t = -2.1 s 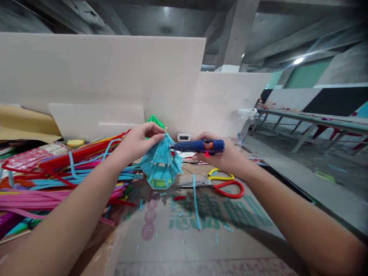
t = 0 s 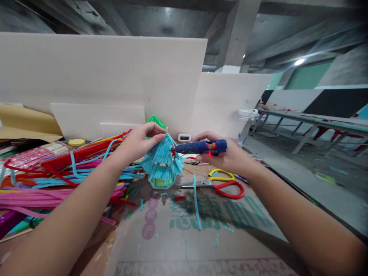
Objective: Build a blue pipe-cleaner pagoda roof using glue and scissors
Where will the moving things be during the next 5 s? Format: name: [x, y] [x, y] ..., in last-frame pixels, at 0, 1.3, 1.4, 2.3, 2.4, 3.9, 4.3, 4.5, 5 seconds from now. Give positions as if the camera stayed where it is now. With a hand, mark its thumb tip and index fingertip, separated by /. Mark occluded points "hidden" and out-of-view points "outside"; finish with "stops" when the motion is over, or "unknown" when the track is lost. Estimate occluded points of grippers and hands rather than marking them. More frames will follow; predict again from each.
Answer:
dark blue hot glue gun: [204, 147] [201, 157] [201, 157] [202, 158] [207, 151] [198, 146] stops
light blue pipe cleaner: [196, 201] [196, 201] [196, 201] [196, 201] [196, 201] [200, 201] [213, 151] [191, 137] [197, 175]
right hand: [196, 159]/[195, 144] [195, 170]/[191, 154] [195, 170]/[191, 154] [198, 172]/[196, 157] [203, 161]/[200, 150] [192, 193]/[199, 194] [206, 147]/[205, 155] [188, 141]/[191, 144] [182, 156]/[190, 167]

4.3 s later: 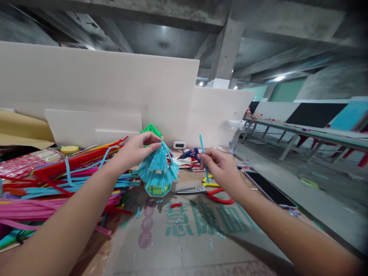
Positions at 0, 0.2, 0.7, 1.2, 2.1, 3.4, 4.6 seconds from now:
light blue pipe cleaner: [205, 159] [186, 147] [191, 180] [190, 181] [188, 179] [166, 176] [165, 174]
left hand: [163, 144]/[161, 143] [164, 144]/[162, 143] [167, 146]/[166, 145] [168, 147]/[167, 146] [168, 147]/[168, 146] [164, 143]/[160, 143] [166, 147]/[159, 143]
right hand: [199, 155]/[199, 162] [183, 150]/[186, 152] [177, 163]/[184, 174] [177, 165]/[184, 175] [175, 165]/[182, 175] [160, 177]/[163, 191] [165, 174]/[170, 186]

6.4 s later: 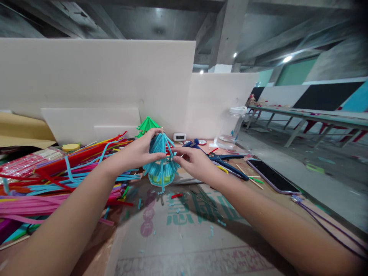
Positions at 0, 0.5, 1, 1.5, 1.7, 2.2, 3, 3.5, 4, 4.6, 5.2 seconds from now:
blue pipe-cleaner pagoda: [161, 162] [160, 162] [158, 163] [154, 164] [153, 164] [154, 165] [158, 162] [160, 161] [160, 162] [161, 159] [162, 163]
left hand: [167, 155]/[164, 133] [165, 147]/[163, 134] [161, 134]/[159, 137] [160, 133]/[154, 138] [161, 133]/[156, 138] [163, 135]/[158, 139] [160, 133]/[158, 136] [160, 133]/[158, 135] [159, 135]/[159, 135] [157, 129]/[156, 126] [168, 140]/[163, 148]
right hand: [174, 157]/[168, 150] [173, 158]/[167, 152] [173, 158]/[165, 151] [170, 160]/[174, 167] [165, 166]/[168, 171] [163, 164]/[168, 169] [194, 147]/[193, 143] [199, 138]/[203, 143] [193, 143]/[193, 145] [187, 144]/[183, 141] [185, 148]/[178, 146]

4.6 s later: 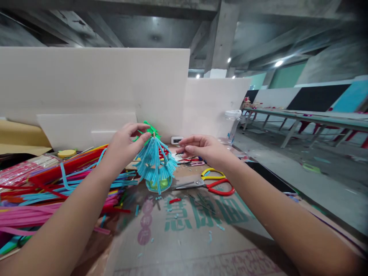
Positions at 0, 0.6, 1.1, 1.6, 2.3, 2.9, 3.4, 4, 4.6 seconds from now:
light blue pipe cleaner: [157, 166] [158, 170] [158, 167] [158, 167] [161, 167] [163, 169] [164, 169] [161, 170] outside
scissors with red and yellow handles: [206, 183] [206, 183] [206, 183] [206, 177] [207, 169] [202, 175] [201, 175] [200, 175] [208, 169]
left hand: [153, 135]/[152, 130] [164, 145]/[159, 153] [148, 142]/[148, 138] [155, 147]/[155, 137] [156, 147]/[156, 138] [159, 149]/[160, 138] [160, 150]/[160, 138] [159, 148]/[159, 137] [154, 145]/[155, 135]
right hand: [183, 148]/[179, 145] [180, 153]/[174, 151] [196, 169]/[190, 169] unknown

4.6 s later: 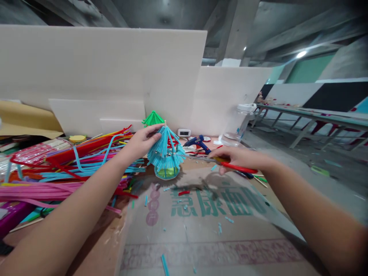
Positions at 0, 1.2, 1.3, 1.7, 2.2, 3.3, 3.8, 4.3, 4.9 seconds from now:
scissors with red and yellow handles: [219, 162] [205, 163] [212, 163] stops
left hand: [164, 134]/[165, 125] [168, 139]/[163, 130] [168, 138]/[163, 129] [168, 138]/[163, 130] [168, 138]/[163, 130] [166, 135]/[157, 136] [166, 135]/[157, 136] [162, 132]/[159, 130] [158, 131]/[160, 127]
right hand: [218, 172]/[207, 162] [199, 153]/[198, 151] [189, 157]/[189, 152] [175, 157]/[175, 152] [176, 155]/[175, 155] [166, 162]/[169, 155] [166, 160]/[168, 159] [187, 147]/[185, 146] [182, 163]/[183, 149]

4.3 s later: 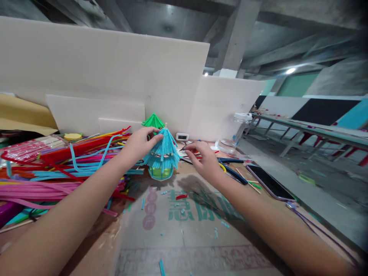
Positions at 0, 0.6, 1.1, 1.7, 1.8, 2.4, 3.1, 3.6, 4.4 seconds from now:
blue pipe-cleaner pagoda: [162, 154] [166, 154] [164, 154] [165, 154] [165, 154] [165, 155] [166, 156] [166, 145] [164, 155]
scissors with red and yellow handles: [217, 168] [217, 168] [217, 168] [217, 168] [217, 168] [217, 168] [217, 168] [217, 168] [205, 167]
left hand: [163, 135]/[161, 133] [159, 134]/[162, 130] [163, 138]/[162, 131] [163, 138]/[160, 128] [162, 140]/[161, 130] [163, 138]/[162, 133] [166, 139]/[166, 132] [165, 131]/[158, 125] [151, 128]/[152, 128]
right hand: [187, 151]/[185, 151] [181, 167]/[182, 153] [182, 169]/[179, 159] [180, 177]/[174, 170] [181, 176]/[174, 169] [183, 168]/[179, 161] [185, 165]/[181, 159] [195, 153]/[191, 148] [205, 165]/[202, 161]

